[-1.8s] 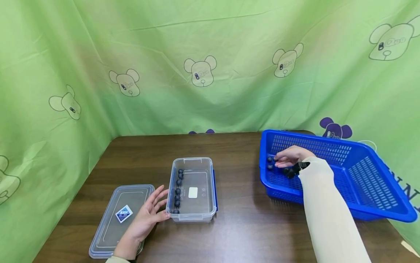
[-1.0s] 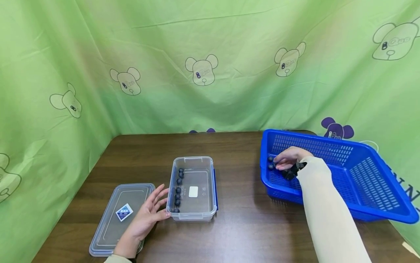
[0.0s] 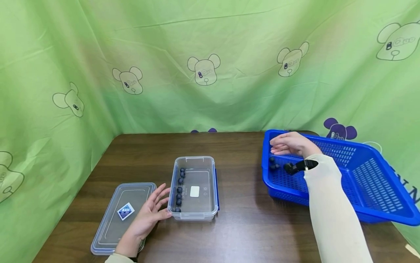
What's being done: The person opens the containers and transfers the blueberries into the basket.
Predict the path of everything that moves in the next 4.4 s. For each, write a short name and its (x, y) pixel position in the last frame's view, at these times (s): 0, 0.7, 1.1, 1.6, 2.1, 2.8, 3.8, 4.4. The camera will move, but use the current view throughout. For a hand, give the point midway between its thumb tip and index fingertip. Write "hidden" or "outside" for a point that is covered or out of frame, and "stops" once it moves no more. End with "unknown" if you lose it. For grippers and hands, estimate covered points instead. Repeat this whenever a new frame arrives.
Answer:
blueberry: (180, 180) (180, 180) (180, 180) (180, 180) (180, 180) (183, 180) (215, 157) (252, 144)
right hand: (282, 143) (234, 150) (207, 165) (196, 178) (191, 183) (193, 181) (226, 156) (263, 143)

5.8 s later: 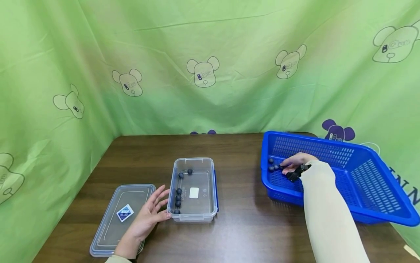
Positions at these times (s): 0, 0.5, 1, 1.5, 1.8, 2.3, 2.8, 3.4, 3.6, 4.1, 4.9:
blueberry: (190, 172) (190, 172) (190, 172) (190, 172) (190, 172) (190, 172) (190, 172) (186, 177) (186, 177) (185, 175) (207, 155)
right hand: (292, 167) (289, 156) (280, 140) (254, 146) (231, 153) (205, 167) (199, 174) (196, 180) (196, 180) (195, 176) (217, 154)

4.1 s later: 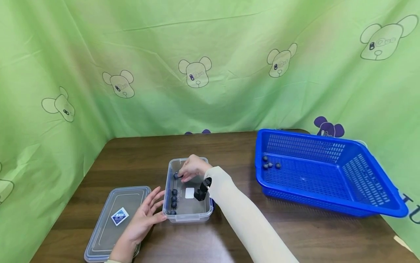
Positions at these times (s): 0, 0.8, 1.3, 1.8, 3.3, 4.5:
blueberry: (180, 176) (201, 155) (228, 143) (257, 139) (276, 161) (274, 162)
right hand: (190, 176) (212, 154) (239, 142) (270, 138) (287, 161) (276, 142)

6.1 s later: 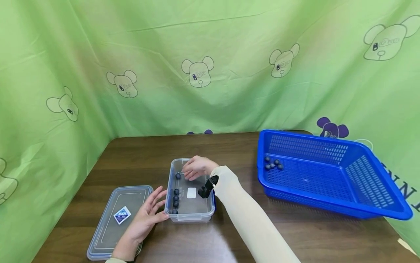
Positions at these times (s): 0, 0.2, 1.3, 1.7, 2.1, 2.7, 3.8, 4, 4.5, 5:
blueberry: (178, 176) (178, 176) (179, 177) (182, 172) (181, 168) (198, 157) (273, 141) (280, 145) (284, 159) (284, 163)
right hand: (194, 171) (191, 172) (189, 179) (192, 172) (191, 168) (207, 156) (284, 140) (292, 143) (294, 158) (294, 162)

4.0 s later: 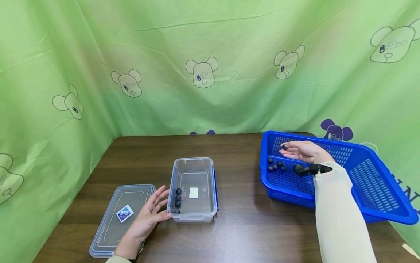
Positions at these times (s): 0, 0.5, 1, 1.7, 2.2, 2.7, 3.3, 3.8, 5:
blueberry: (284, 147) (288, 161) (288, 165) stops
right hand: (296, 145) (298, 159) (297, 163) (289, 145) (275, 143) (232, 151) (197, 176) (191, 188) (190, 185)

